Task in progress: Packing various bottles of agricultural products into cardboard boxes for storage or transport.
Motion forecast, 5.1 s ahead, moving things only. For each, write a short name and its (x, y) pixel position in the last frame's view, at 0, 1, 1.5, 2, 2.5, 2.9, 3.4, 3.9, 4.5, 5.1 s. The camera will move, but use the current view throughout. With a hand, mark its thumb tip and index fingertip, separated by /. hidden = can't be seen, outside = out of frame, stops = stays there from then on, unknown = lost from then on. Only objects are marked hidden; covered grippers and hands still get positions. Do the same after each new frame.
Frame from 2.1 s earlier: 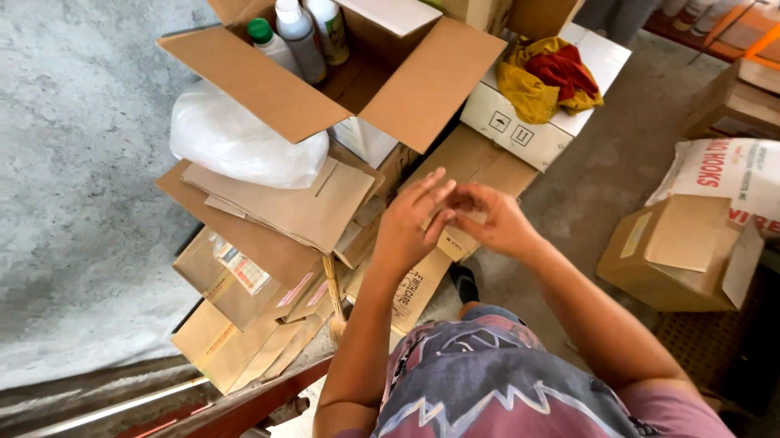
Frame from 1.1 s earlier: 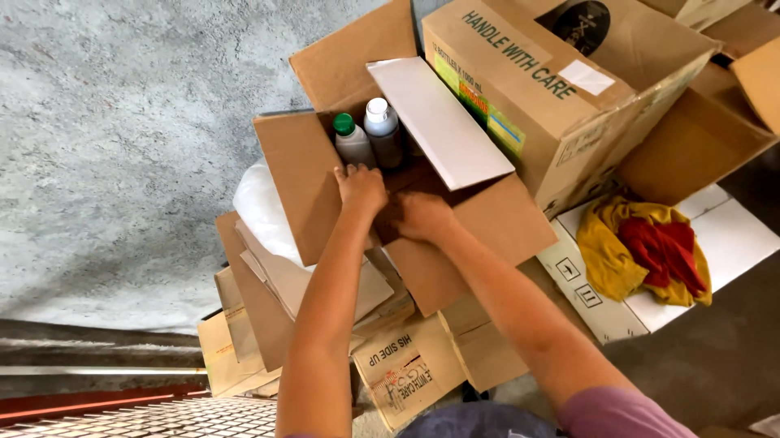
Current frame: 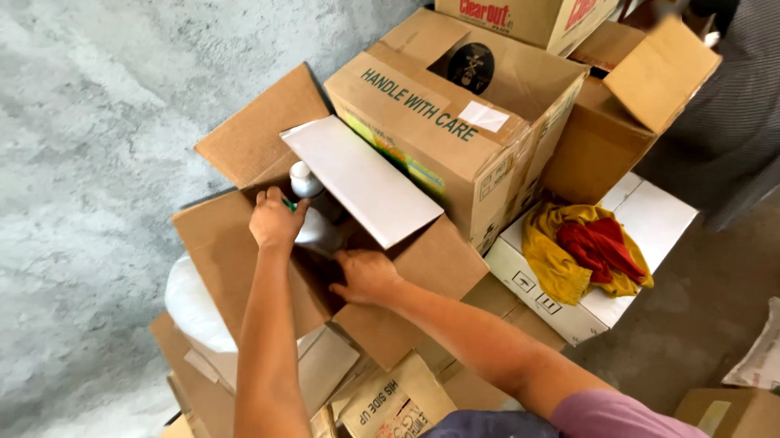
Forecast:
white Karate bottle with green cap: (311, 227) outside outside outside outside outside outside outside outside outside
left hand: (305, 203)/(278, 200) outside outside/(304, 418) outside outside outside outside outside outside outside
right hand: (333, 290)/(343, 261) (419, 415)/outside outside outside outside outside outside outside outside outside

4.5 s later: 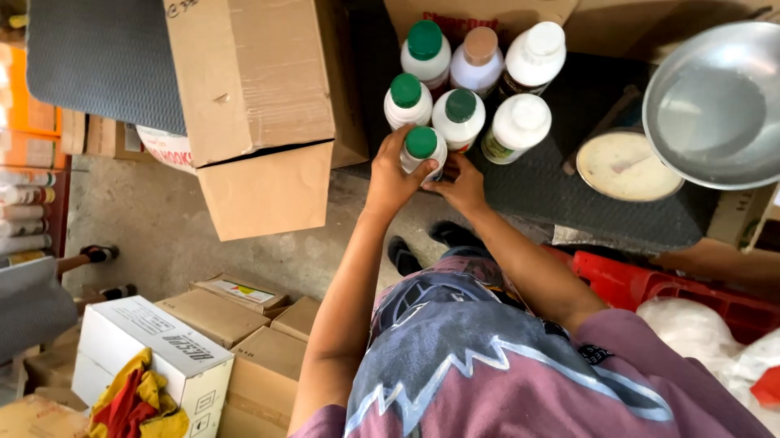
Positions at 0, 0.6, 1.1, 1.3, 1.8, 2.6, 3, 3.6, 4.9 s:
white Karate bottle with green cap: (423, 152) (382, 165) (382, 165) (382, 165) (382, 165) (382, 165) (382, 165) (382, 165) (410, 156)
brown cardboard box with handwritten prices: (262, 103) (262, 103) (262, 103) (219, 79) (265, 66) (241, 88) (259, 86) stops
left hand: (436, 164)/(411, 123) (391, 191)/(361, 161) (251, 283)/(220, 272) (216, 286)/(194, 276) (243, 172)/(231, 150) (169, 166)/(170, 169) (245, 187)/(210, 127) (449, 200)/(430, 139) (404, 229)/(366, 150)
right hand: (424, 185)/(440, 154) (405, 214)/(410, 196) (231, 239)/(211, 218) (213, 201)/(188, 171) (321, 139)/(324, 107) (243, 188)/(236, 152) (299, 212)/(303, 182) (444, 254)/(455, 226) (364, 205)/(376, 142)

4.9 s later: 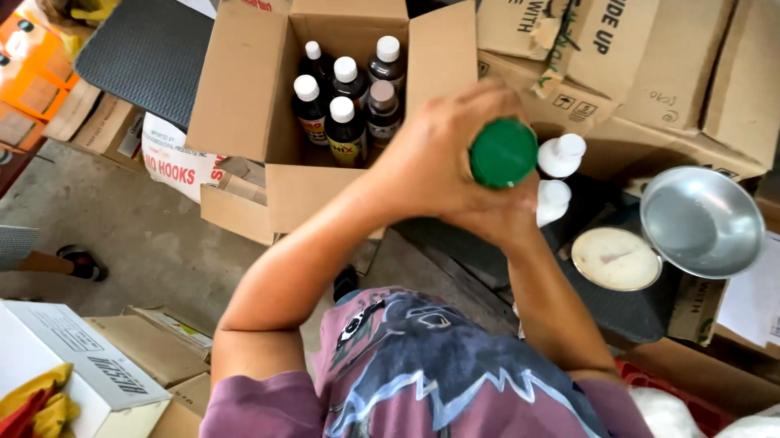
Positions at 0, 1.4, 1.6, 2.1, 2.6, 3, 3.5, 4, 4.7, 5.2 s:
white Karate bottle with green cap: (502, 161) (327, 148) (325, 144) (325, 140) (329, 140) (329, 140) (299, 135) stops
white bottle with white cap and light green label: (551, 201) (551, 201) (551, 201) (551, 201) (551, 201) (551, 201) (551, 201) (551, 201) (549, 197) (566, 206)
left hand: (521, 198)/(516, 125) (318, 152)/(307, 120) (313, 144)/(308, 112) (316, 137)/(309, 122) (320, 139)/(312, 124) (329, 138)/(320, 121) (433, 163)/(435, 143) (566, 186)/(582, 152) (566, 225)/(586, 183) (605, 221)/(602, 167)
right hand: (435, 205)/(461, 153) (308, 167)/(322, 145) (309, 166)/(324, 144) (305, 162)/(314, 129) (308, 163)/(322, 127) (318, 154)/(322, 125) (423, 186)/(431, 167) (533, 200)/(564, 176) (536, 212)/(587, 182) (544, 231)/(576, 194)

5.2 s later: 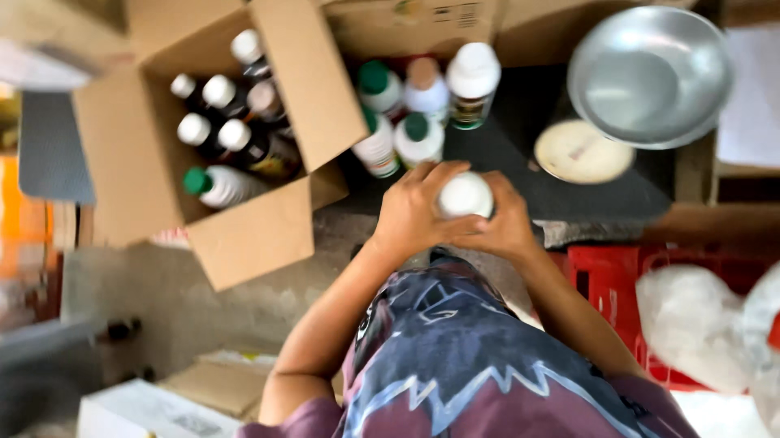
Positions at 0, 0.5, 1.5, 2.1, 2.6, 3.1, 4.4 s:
white bottle with white cap and light green label: (464, 198) (295, 156) (282, 159) (288, 162) (282, 155) stops
white bottle with dark green cap and yellow-red label: (418, 139) (418, 139) (418, 139) (418, 139) (418, 139) (418, 139) (435, 189)
left hand: (483, 222)/(462, 164) (253, 183)/(200, 105) (261, 182)/(238, 142) (275, 182)/(251, 142) (262, 165)/(244, 128) (396, 136)/(397, 112) (416, 226)/(407, 165)
right hand: (452, 233)/(471, 182) (261, 209)/(276, 129) (266, 185)/(248, 138) (270, 173)/(260, 142) (273, 164)/(256, 123) (399, 143)/(400, 108) (404, 236)/(412, 157)

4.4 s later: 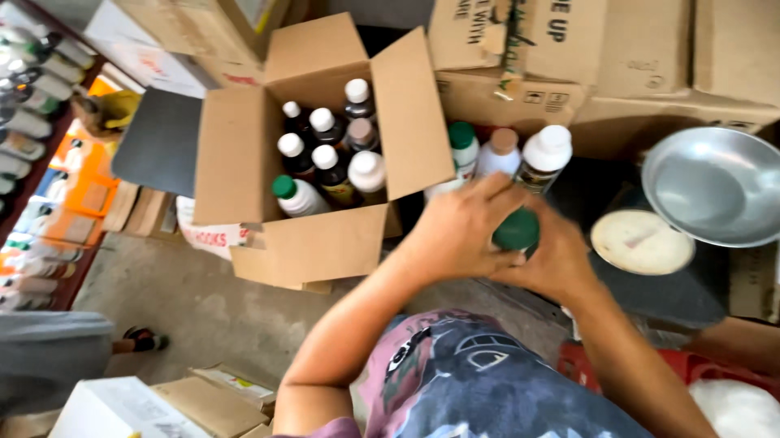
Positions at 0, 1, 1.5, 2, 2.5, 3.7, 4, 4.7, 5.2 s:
white bottle with dark green cap and yellow-red label: (516, 234) (301, 183) (319, 197) (319, 199) (336, 200) stops
white bottle with green cap and orange-green label: (444, 189) (444, 189) (444, 189) (444, 189) hidden (459, 188) (461, 180) (496, 205) (396, 158)
left hand: (518, 260)/(526, 200) (302, 198)/(294, 165) (312, 214)/(312, 182) (311, 205)/(313, 185) (384, 151)/(374, 124) (461, 132)/(470, 109) (474, 173)/(478, 170) (411, 174)/(408, 167) (362, 174)/(364, 161)
right hand: (490, 269)/(516, 196) (288, 214)/(301, 165) (299, 218)/(309, 185) (305, 218)/(317, 193) (375, 172)/(379, 111) (466, 179)/(466, 137) (466, 186)/(469, 151) (478, 190)/(490, 175) (361, 141)/(372, 104)

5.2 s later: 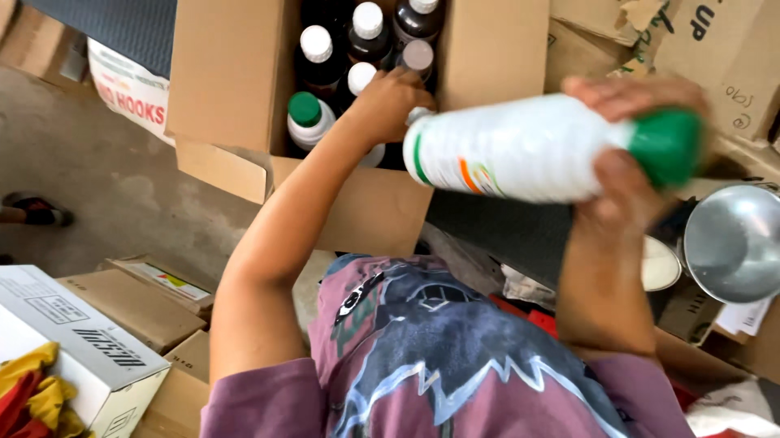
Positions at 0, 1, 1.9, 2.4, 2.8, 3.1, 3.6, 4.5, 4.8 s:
brown cardboard box with handwritten prices: (360, 91) (360, 91) (360, 91) (360, 91) (360, 91) (360, 91) (360, 91) (399, 55) (397, 53)
white bottle with white cap and light green label: (417, 118) (427, 104) stops
white bottle with green cap and orange-green label: (542, 148) (412, 143) (430, 167) (438, 178) hidden hidden hidden (441, 136) hidden
left hand: (422, 126)/(430, 111) (411, 84)/(416, 71) (499, 127)/(486, 112) (519, 148)/(495, 135) (487, 146)/(483, 134) (481, 129)/(478, 124) (481, 124)/(482, 113) (351, 173)/(309, 128) (443, 155)/(442, 93)
right hand: (605, 150)/(633, 98) (401, 132)/(419, 114) (449, 111)/(457, 98) (402, 147)/(417, 81) (404, 149)/(417, 88) (408, 136)/(418, 80) (403, 130)/(412, 74) (480, 72)/(457, 62) (526, 75)/(493, 60)

